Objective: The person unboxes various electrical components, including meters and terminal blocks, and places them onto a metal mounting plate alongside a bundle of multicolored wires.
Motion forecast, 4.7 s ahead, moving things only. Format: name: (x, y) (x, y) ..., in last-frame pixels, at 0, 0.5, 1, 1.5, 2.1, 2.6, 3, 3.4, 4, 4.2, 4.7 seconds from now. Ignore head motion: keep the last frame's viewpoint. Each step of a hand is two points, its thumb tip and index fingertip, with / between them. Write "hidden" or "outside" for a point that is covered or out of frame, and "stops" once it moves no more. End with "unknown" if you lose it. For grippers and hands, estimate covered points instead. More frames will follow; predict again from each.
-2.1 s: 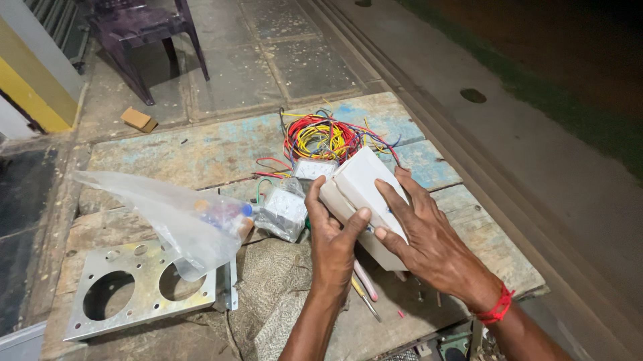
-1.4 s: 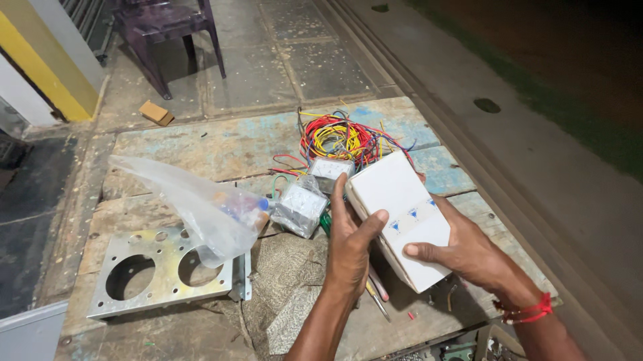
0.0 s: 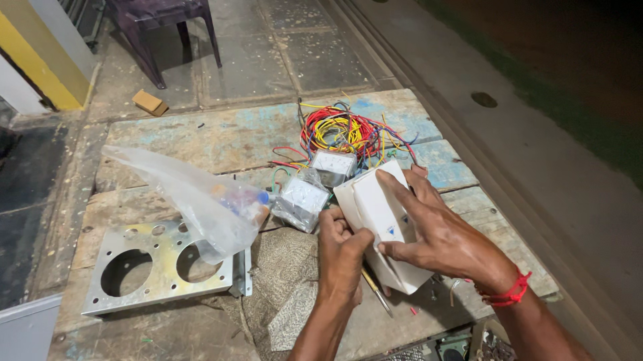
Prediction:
white cardboard box: (382, 223) (384, 213) (376, 218) (415, 216) (422, 223) (402, 189) (408, 187) (396, 207) stops
black and white voltmeter: (299, 203) (299, 203) (299, 203) (299, 203) (299, 203) (299, 203) (306, 188) (351, 192) (357, 189) (359, 185) (352, 191)
small clear plastic wrapper: (299, 200) (299, 200) (299, 200) (299, 200) (299, 200) (299, 200) (306, 187) (353, 189) (356, 187) (356, 183) (365, 186)
left hand: (368, 233)/(353, 212) (382, 227)/(353, 204) (369, 228)/(345, 210) (372, 223)/(368, 210) (388, 252)/(381, 212) (329, 219)/(291, 172) (318, 213)/(283, 168) (366, 224)/(329, 161) (327, 184)/(338, 184) (329, 186)/(333, 172) (333, 195)/(332, 175)
right hand: (386, 251)/(382, 175) (416, 229)/(411, 167) (390, 236)/(385, 170) (452, 177)/(429, 150) (397, 199)/(402, 176) (403, 229)/(421, 208) (406, 241)/(406, 220) (378, 196)/(373, 171) (384, 189)/(367, 162) (384, 177)/(367, 168) (407, 162)/(392, 175)

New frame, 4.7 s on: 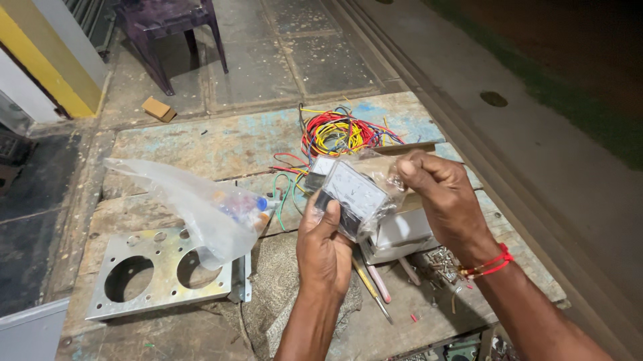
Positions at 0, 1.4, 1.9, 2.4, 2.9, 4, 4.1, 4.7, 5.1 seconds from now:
black and white voltmeter: (350, 198) (339, 204) (347, 213) (317, 202) (312, 191) (292, 229) stops
black and white ammeter: (320, 171) (320, 171) (320, 171) (320, 171) (320, 171) (319, 181) (318, 183) (294, 184) (310, 196)
small clear plastic wrapper: (362, 193) (333, 205) (323, 220) (292, 212) (231, 205) (264, 262) (267, 262) (284, 264) (290, 275)
small clear plastic wrapper: (320, 171) (320, 171) (320, 171) (320, 171) (320, 171) (318, 179) (318, 181) (295, 181) (310, 190)
left hand: (333, 200)/(333, 180) (315, 200)/(318, 186) (283, 201)/(294, 202) (270, 200)/(278, 202) (198, 210)/(200, 204) (275, 201)/(283, 210) (279, 202)/(285, 204) (288, 192)/(296, 175) (300, 197)/(301, 187)
right hand: (407, 166)/(393, 180) (367, 199)/(366, 189) (373, 193)/(371, 198) (349, 181)/(350, 185) (343, 171)/(346, 175) (322, 184)/(337, 165) (320, 181)/(335, 163) (311, 158)/(315, 162) (332, 166)/(327, 167)

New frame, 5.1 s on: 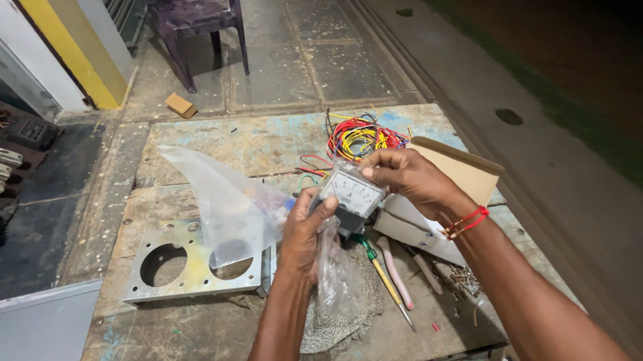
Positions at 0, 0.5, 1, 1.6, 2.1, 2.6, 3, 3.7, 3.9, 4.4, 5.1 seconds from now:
black and white ammeter: (351, 199) (350, 196) (342, 204) (330, 208) (331, 210) (332, 214) (339, 215) (339, 210) (342, 195) (348, 194) (345, 219)
small clear plastic wrapper: (336, 273) (341, 267) (334, 265) (327, 266) (332, 267) (330, 270) (327, 271) (324, 268) (319, 277) (315, 280) (307, 284)
small clear plastic wrapper: (352, 193) (359, 187) (352, 197) (340, 203) (344, 209) (342, 209) (340, 207) (349, 204) (348, 194) (344, 196) (332, 225)
left hand: (333, 199)/(332, 190) (325, 194)/(331, 187) (311, 193)/(322, 192) (298, 197)/(309, 197) (298, 194)/(311, 197) (300, 197)/(310, 198) (303, 201)/(317, 202) (311, 199)/(309, 192) (317, 211)/(313, 210) (308, 212)/(306, 225) (303, 197)/(316, 199)
right hand: (366, 171)/(361, 172) (389, 165)/(390, 172) (378, 199)/(377, 204) (373, 229)/(367, 211) (374, 235)/(365, 233) (367, 211)/(351, 195) (367, 212)/(352, 175) (357, 212)/(346, 201) (364, 198)/(356, 191) (376, 197)/(367, 187) (372, 213)/(366, 204)

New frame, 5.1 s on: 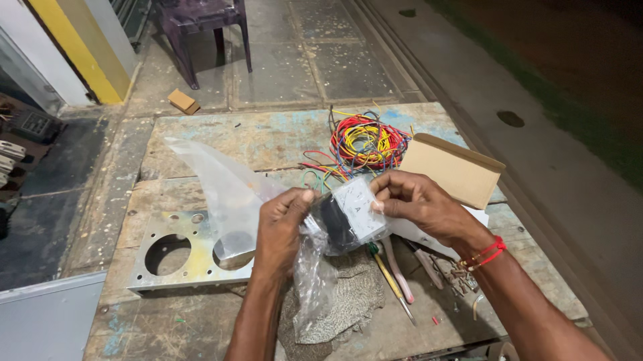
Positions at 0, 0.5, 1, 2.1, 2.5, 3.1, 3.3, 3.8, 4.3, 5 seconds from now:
white cardboard box: (447, 194) (447, 194) (447, 194) (447, 194) (447, 194) (468, 211) (468, 208) (467, 208) (473, 217) (455, 227)
black and white ammeter: (349, 214) (379, 154) (350, 180) (353, 184) stops
small clear plastic wrapper: (311, 276) (289, 257) (308, 252) (383, 236) (497, 154) (447, 214) (454, 209) (457, 214) (461, 220) hidden
small clear plastic wrapper: (337, 219) (297, 198) (317, 190) (373, 212) (508, 132) (449, 211) (461, 206) (466, 214) (471, 224) hidden
left hand: (308, 191)/(321, 194) (258, 192)/(264, 192) (281, 194)/(285, 194) (316, 167)/(333, 178) (433, 200)/(425, 162) (425, 252)/(442, 221) (429, 244)/(441, 220) (432, 241)/(441, 219) (448, 237)/(430, 220) (427, 244)/(404, 184)
right hand: (376, 208)/(370, 199) (402, 156)/(402, 151) (359, 171)/(372, 171) (382, 253)/(386, 203) (509, 163)/(512, 143) (460, 224)/(463, 217) (463, 221)/(467, 190) (446, 230)/(434, 223) (505, 172)/(515, 162) (448, 244)/(451, 204)

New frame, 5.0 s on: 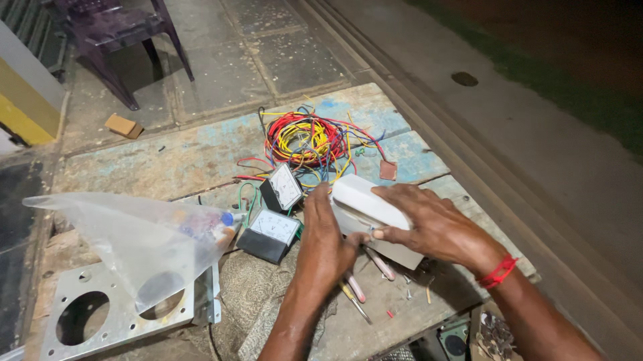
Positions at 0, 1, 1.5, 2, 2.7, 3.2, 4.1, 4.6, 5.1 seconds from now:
white cardboard box: (374, 219) (357, 222) (285, 196) (205, 156) hidden hidden hidden hidden hidden
black and white voltmeter: (269, 236) (269, 236) (269, 236) (269, 236) (256, 229) (259, 234) (245, 237) (317, 227) (356, 204)
black and white ammeter: (281, 190) (281, 190) hidden hidden hidden (250, 188) (273, 191) (373, 202) (393, 206)
left hand: (362, 237)/(324, 181) (329, 237)/(337, 189) (257, 238)/(207, 192) (262, 232)/(226, 203) (262, 237)/(234, 213) (282, 255)/(231, 207) (265, 255)/(205, 213) (337, 247)/(285, 197) (376, 217)/(327, 180)
right hand: (378, 234)/(377, 190) (373, 254)/(361, 194) (305, 211)/(315, 157) (215, 174)/(244, 128) (200, 153)/(208, 139) (266, 176)/(263, 164) (279, 183)/(282, 184) (374, 172)/(378, 183) (394, 179)/(402, 190)

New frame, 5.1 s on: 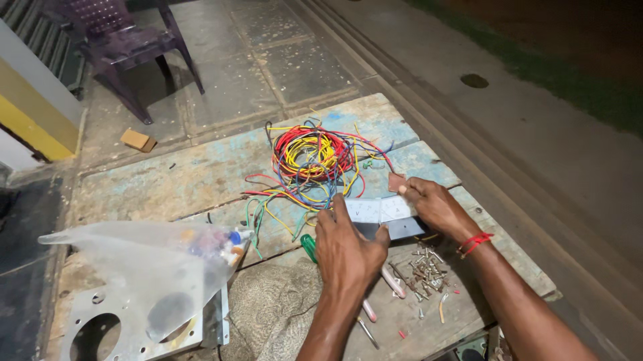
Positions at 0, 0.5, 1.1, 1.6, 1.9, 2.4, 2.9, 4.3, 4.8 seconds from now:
translucent plastic bag of components: (151, 269) (151, 269) (151, 269) (151, 269) (151, 269) (151, 269) (151, 269) (198, 267) (190, 268)
metal mounting plate with holes: (136, 333) (136, 333) (136, 333) (143, 333) (152, 322) outside outside outside outside
brownish-gray cloth rag: (273, 313) (273, 313) (293, 349) (255, 305) (255, 305) (261, 269) (258, 254) (247, 312) (247, 312)
left hand: (385, 230)/(334, 193) (391, 213)/(346, 184) (274, 330)/(267, 302) outside/(120, 338) outside/(139, 326) outside outside (134, 279)/(133, 264) (130, 276)/(148, 273)
right hand: (402, 189)/(411, 200) (409, 192)/(412, 193) (286, 337)/(271, 283) (290, 296)/(264, 274) (290, 291)/(270, 281) (298, 263)/(278, 248) (292, 254)/(274, 231) (211, 274)/(215, 272) (170, 317)/(155, 274)

